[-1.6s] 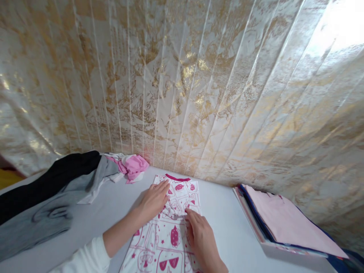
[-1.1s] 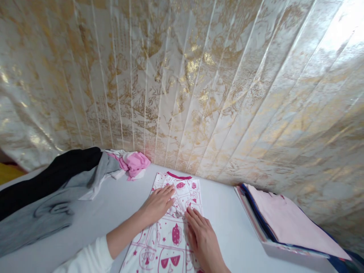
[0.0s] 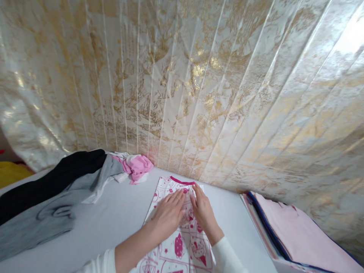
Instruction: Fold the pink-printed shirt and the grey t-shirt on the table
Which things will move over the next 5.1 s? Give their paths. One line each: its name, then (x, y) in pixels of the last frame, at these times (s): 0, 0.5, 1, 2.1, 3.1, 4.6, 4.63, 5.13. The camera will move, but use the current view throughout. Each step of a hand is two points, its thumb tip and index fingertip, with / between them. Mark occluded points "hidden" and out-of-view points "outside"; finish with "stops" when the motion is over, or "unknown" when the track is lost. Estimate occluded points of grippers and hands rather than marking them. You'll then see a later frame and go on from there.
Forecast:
white shirt with pink print: (176, 237) (171, 233) (174, 235) (174, 238) (174, 239) (169, 244) stops
left hand: (184, 213)/(187, 198) (172, 194)/(173, 182) (171, 208)/(174, 204) (155, 229)/(163, 225) (153, 231)/(163, 227) (174, 210)/(177, 196) (174, 210)/(177, 196) (167, 252)/(169, 223)
right hand: (191, 197)/(191, 188) (183, 199)/(189, 188) (183, 209)/(180, 194) (172, 218)/(167, 215) (175, 223)/(166, 222) (177, 215)/(180, 199) (177, 215)/(181, 198) (179, 259)/(183, 230)

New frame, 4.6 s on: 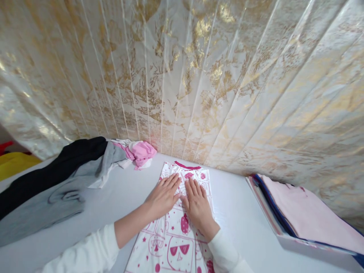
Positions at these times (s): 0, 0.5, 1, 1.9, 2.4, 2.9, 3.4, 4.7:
white shirt with pink print: (175, 224) (175, 224) (175, 224) (178, 258) (181, 265) (184, 210) (181, 209) (185, 208)
left hand: (179, 193)/(182, 180) (174, 229)/(175, 204) outside/(170, 234) outside outside unknown
right hand: (182, 196)/(185, 181) (185, 235)/(188, 210) outside/(190, 249) unknown

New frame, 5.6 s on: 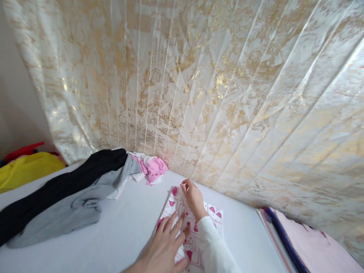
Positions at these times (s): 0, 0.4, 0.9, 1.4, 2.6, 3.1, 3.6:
white shirt with pink print: (189, 231) (192, 232) (191, 242) (193, 245) (189, 237) (190, 241) (193, 234)
left hand: (182, 263)/(188, 234) (183, 260)/(187, 228) (162, 225)/(164, 215) (157, 232)/(162, 233) outside/(205, 250) unknown
right hand: (181, 187)/(181, 186) (186, 193)/(185, 189) outside/(222, 269) outside (223, 215)/(220, 210) (226, 216)/(221, 212) (211, 207)/(204, 198)

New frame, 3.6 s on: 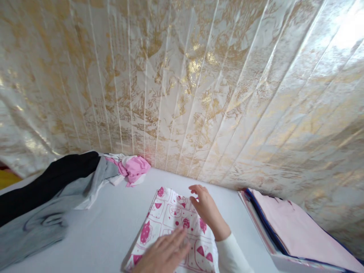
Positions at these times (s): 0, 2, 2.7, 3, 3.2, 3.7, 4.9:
white shirt with pink print: (175, 230) (169, 237) (172, 239) stops
left hand: (177, 265)/(191, 247) (133, 267)/(144, 264) (172, 238)/(174, 210) (169, 217)/(170, 198) (163, 226)/(173, 210) (164, 244)/(169, 220) outside
right hand: (193, 200)/(187, 191) (153, 190)/(155, 190) (180, 222)/(184, 203) (181, 214)/(187, 198) (189, 213)/(190, 197) (170, 254)/(178, 224) (145, 252)/(147, 226)

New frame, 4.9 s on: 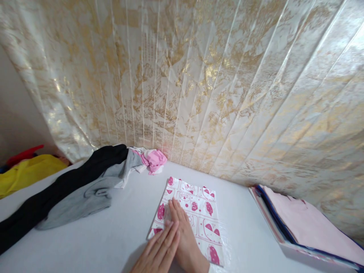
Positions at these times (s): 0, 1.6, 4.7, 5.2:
white shirt with pink print: (188, 220) (188, 214) (189, 223) (180, 220)
left hand: (168, 259)/(182, 237) (177, 243)/(182, 243) (191, 240)/(203, 220) unknown
right hand: (169, 222)/(169, 204) (191, 193)/(185, 181) unknown

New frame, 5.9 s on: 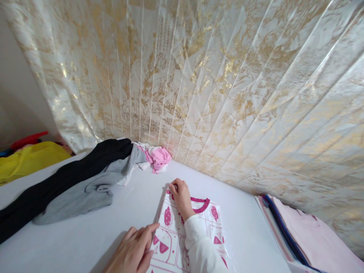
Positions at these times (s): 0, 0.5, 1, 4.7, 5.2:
white shirt with pink print: (182, 234) (185, 233) (188, 237) (182, 241) (182, 235)
left hand: (145, 248)/(160, 229) (146, 252)/(163, 235) (179, 242)/(187, 217) unknown
right hand: (172, 185)/(171, 188) (182, 193)/(181, 188) (189, 242)/(199, 221) (166, 191)/(168, 189) (173, 182)/(172, 181)

